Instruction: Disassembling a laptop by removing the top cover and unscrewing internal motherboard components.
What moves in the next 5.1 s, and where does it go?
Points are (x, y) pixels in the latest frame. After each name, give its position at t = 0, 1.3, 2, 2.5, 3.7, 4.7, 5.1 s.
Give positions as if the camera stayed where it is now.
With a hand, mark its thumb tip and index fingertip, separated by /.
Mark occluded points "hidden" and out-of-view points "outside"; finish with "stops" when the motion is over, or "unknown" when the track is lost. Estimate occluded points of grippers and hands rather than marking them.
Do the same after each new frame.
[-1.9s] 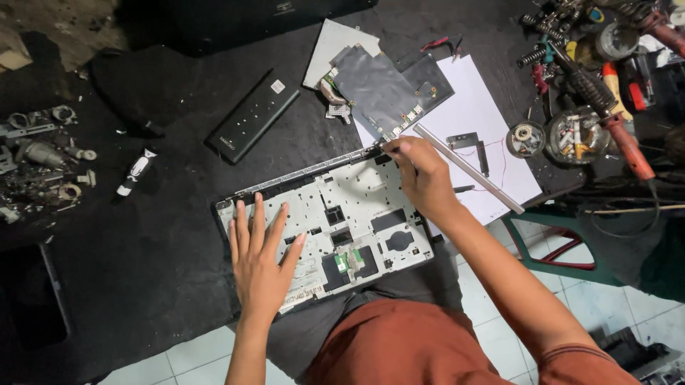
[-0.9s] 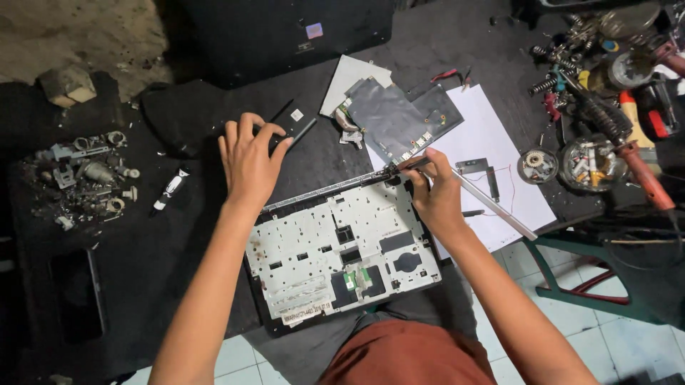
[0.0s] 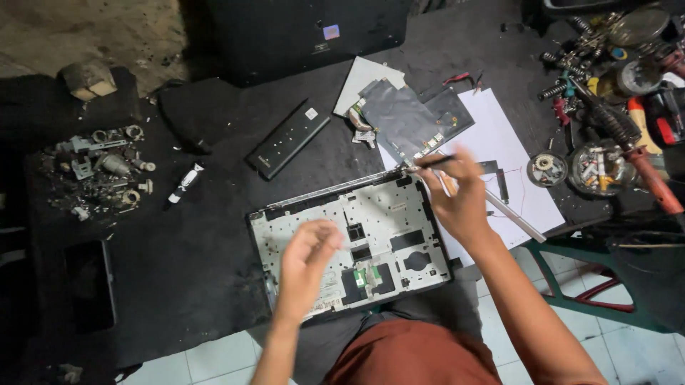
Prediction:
black precision screwdriver: (435, 163) (426, 309) (212, 240) (192, 230) (176, 241) (185, 240) hidden
left hand: (336, 237)/(338, 230) (368, 276)/(372, 282) (308, 277)/(280, 243) (315, 274)/(289, 244) stops
right hand: (419, 172)/(415, 164) (412, 297)/(392, 280) (262, 213)/(264, 173) (252, 215)/(238, 185) (240, 232)/(215, 201) (238, 232)/(216, 204) (251, 225)/(228, 219)

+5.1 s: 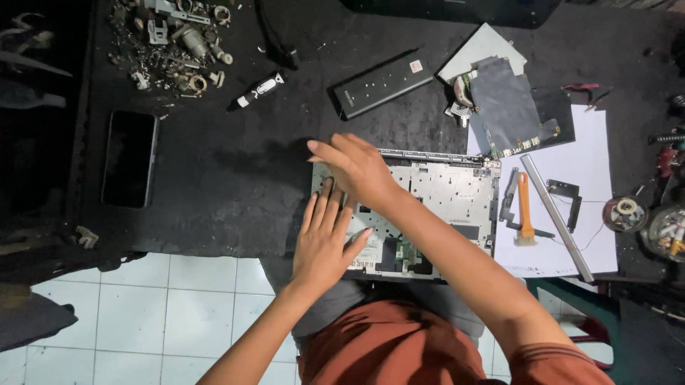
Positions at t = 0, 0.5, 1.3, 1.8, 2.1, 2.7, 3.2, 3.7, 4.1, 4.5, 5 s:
black precision screwdriver: hidden hidden (336, 141) (557, 196) stops
green motherboard with dark backing: (504, 107) (504, 107) (504, 107) (504, 107) (504, 107) (504, 111) (527, 109) (493, 178) (472, 205) (474, 195) (478, 195)
left hand: (370, 230)/(354, 194) (372, 231)/(357, 192) (375, 233)/(360, 195) (373, 230)/(373, 196) (372, 230)/(372, 197) (369, 229)/(370, 197) (367, 229)/(367, 196) (374, 229)/(375, 199) (374, 226)/(373, 199) (375, 227)/(375, 198) (410, 220)/(412, 200)
right hand: (323, 159)/(311, 143) (326, 162)/(314, 134) (330, 153)/(336, 123) (552, 207)/(563, 190) (563, 171)/(576, 163) (503, 142)/(562, 108) (554, 127)/(573, 118) (533, 210)/(535, 198) (506, 229)/(492, 225) (494, 222)/(488, 218) (516, 238)/(511, 215)

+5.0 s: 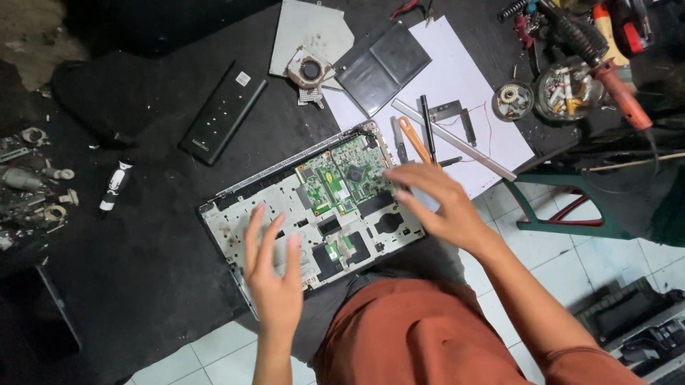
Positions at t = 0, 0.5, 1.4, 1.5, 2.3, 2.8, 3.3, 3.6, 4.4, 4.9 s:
left hand: (294, 237)/(287, 216) (320, 219)/(296, 194) (322, 218)/(297, 193) (321, 218)/(298, 192) (321, 217)/(301, 196) (320, 216)/(300, 198) (321, 217)/(301, 199) (320, 218)/(301, 199) (319, 226)/(297, 198) (323, 227)/(303, 200)
right hand: (396, 197)/(383, 177) (387, 181)/(393, 156) (393, 175)/(396, 161) (393, 175)/(396, 162) (392, 177)/(395, 165) (411, 164)/(407, 157) (393, 179)/(397, 169) (393, 179)/(397, 166) (398, 158)/(392, 151) (402, 167)/(395, 166)

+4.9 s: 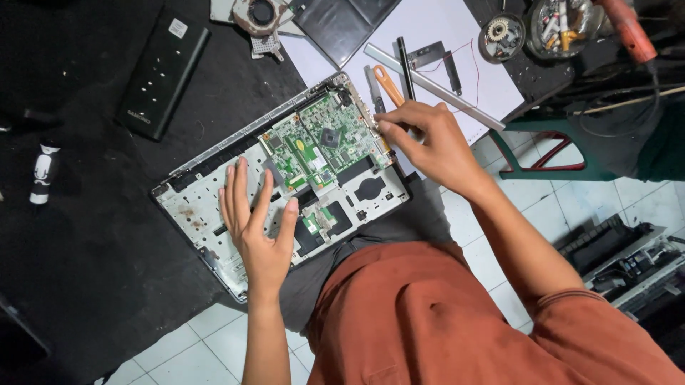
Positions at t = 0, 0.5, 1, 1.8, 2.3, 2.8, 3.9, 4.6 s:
left hand: (297, 201)/(270, 172) (296, 197)/(273, 173) (294, 196)/(271, 172) (298, 196)/(271, 169) (296, 194)/(271, 170) (285, 199)/(255, 167) (291, 193)/(268, 169) (295, 194)/(264, 168)
right hand: (381, 125)/(372, 125) (379, 132)/(374, 121) (374, 133)/(374, 125) (375, 133)/(372, 125) (373, 132)/(374, 122) (377, 116)/(366, 109) (373, 138)/(374, 126) (373, 134)/(373, 123)

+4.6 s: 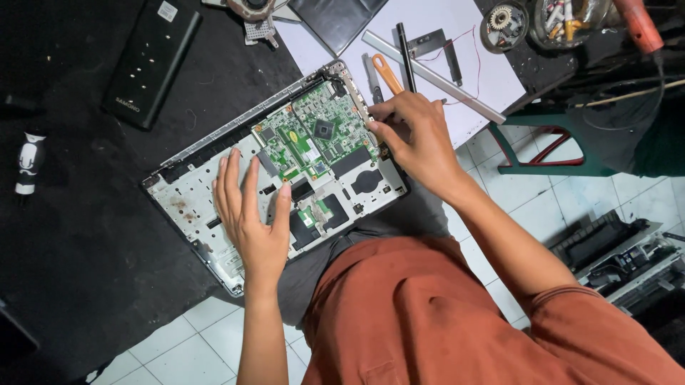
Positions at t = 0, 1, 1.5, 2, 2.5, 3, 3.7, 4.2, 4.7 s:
black precision screwdriver: (407, 60) (407, 60) (407, 60) (407, 60) (407, 60) (427, 83) (457, 118) (439, 133) (403, 158)
left hand: (289, 186)/(257, 160) (293, 184)/(254, 155) (296, 186)/(262, 156) (297, 186)/(264, 155) (200, 151)/(207, 137) (72, 32)/(84, 31) (125, 74)/(123, 74) (111, 77)/(109, 76) (249, 190)/(267, 181)
right hand: (369, 125)/(369, 114) (366, 133)/(371, 106) (365, 125)/(361, 95) (363, 125)/(360, 99) (397, 84)/(413, 56) (458, 97)/(470, 68) (454, 140)/(480, 67) (430, 161)/(478, 62) (383, 187)/(472, 86)

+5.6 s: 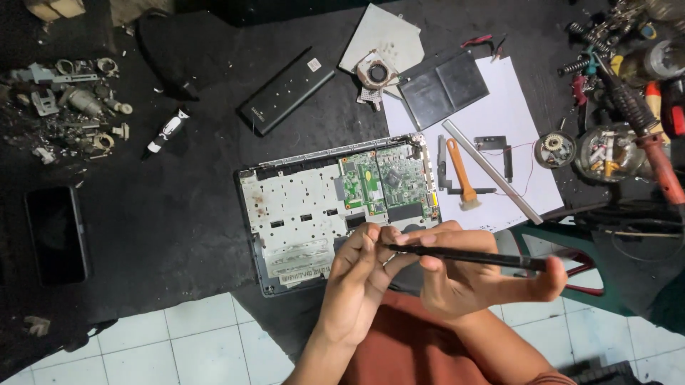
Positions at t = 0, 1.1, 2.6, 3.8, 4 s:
black precision screwdriver: (466, 256) (393, 142) (340, 155) (415, 233) (430, 188)
left hand: (370, 241)/(381, 244) (334, 211)/(329, 199) (289, 202)/(269, 236) (352, 238)/(347, 228) (332, 222)/(320, 205)
right hand: (426, 251)/(546, 273) (374, 155)/(429, 121) (328, 171)/(358, 126) (379, 234)/(463, 238) (387, 186)/(478, 187)

